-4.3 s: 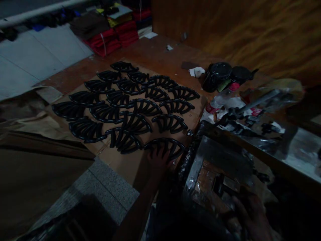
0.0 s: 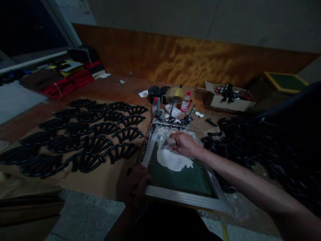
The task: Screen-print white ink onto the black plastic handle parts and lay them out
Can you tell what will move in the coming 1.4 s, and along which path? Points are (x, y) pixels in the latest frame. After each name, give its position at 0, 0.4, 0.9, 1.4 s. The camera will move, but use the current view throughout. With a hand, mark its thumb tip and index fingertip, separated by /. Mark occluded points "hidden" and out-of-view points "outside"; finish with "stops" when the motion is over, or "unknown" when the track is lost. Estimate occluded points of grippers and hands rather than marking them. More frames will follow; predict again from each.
aluminium screen-printing frame: (180, 167) (180, 166) (189, 152) (197, 143)
small ink-covered squeegee: (170, 141) (174, 146) (183, 119) (183, 119)
left hand: (142, 181)/(148, 182) (143, 179)/(149, 180) (141, 148)/(151, 150) (142, 119)/(152, 126)
right hand: (170, 148)/(171, 145) (175, 151)/(176, 146) (202, 124)/(201, 124) unknown

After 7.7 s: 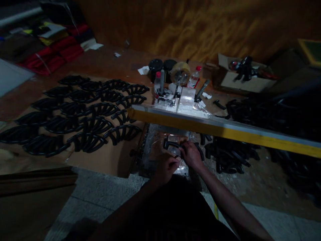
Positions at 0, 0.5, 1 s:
black plastic handle: (173, 144) (177, 139) (182, 142)
left hand: (179, 164)/(179, 165) (180, 149)/(183, 150) (186, 153)/(187, 156)
right hand: (180, 148)/(180, 145) (179, 159)/(180, 160) (183, 163)/(183, 164)

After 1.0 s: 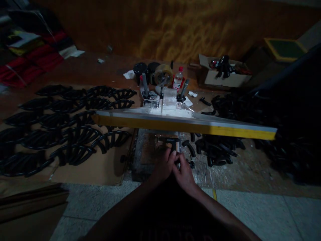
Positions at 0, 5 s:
left hand: (174, 152)/(176, 155) (197, 154)/(194, 148)

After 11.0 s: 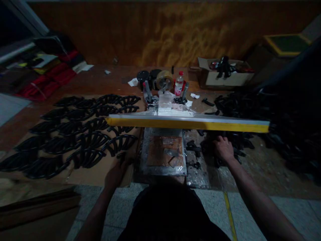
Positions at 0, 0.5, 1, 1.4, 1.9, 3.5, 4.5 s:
aluminium screen-printing frame: (180, 119) (180, 119) (172, 149) (169, 148) (170, 148) (178, 118) (174, 148)
small ink-covered squeegee: (165, 102) (165, 102) (165, 102) (163, 133) (163, 151) (164, 102) (164, 102)
black plastic handle: (122, 158) (121, 161) (120, 167) stops
black plastic handle: (219, 141) (165, 144) hidden hidden hidden (114, 168) (113, 171)
left hand: (127, 163)/(126, 159) (128, 135)/(131, 139) (141, 148)/(145, 144) (148, 153)/(148, 146) (148, 153)/(147, 147) (119, 170)/(119, 170) (142, 149)/(145, 144)
right hand: (218, 145)/(214, 144) (168, 148)/(163, 146) (197, 128)/(193, 126) (168, 138)/(166, 137) (169, 152)/(166, 152) (199, 145)/(196, 144) (194, 130)/(194, 128)

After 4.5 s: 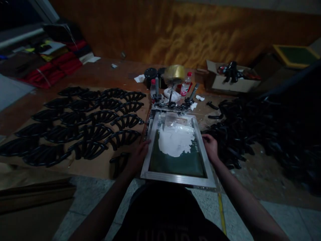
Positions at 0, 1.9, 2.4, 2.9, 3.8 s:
aluminium screen-printing frame: (177, 147) (194, 117) (194, 117) (194, 117) (173, 145)
small ink-covered squeegee: (171, 120) (171, 120) (171, 120) (171, 120) (166, 132)
black plastic handle: hidden (169, 145) (139, 155) (111, 165) (111, 165)
black plastic handle: hidden (196, 149) (198, 150) (169, 145) hidden
left hand: (147, 145)/(150, 141) (157, 134)/(163, 136) unknown
right hand: (199, 131)/(198, 129) (174, 147)/(175, 145) (199, 149)/(200, 145) (173, 148)/(167, 145) (171, 136)/(169, 134)

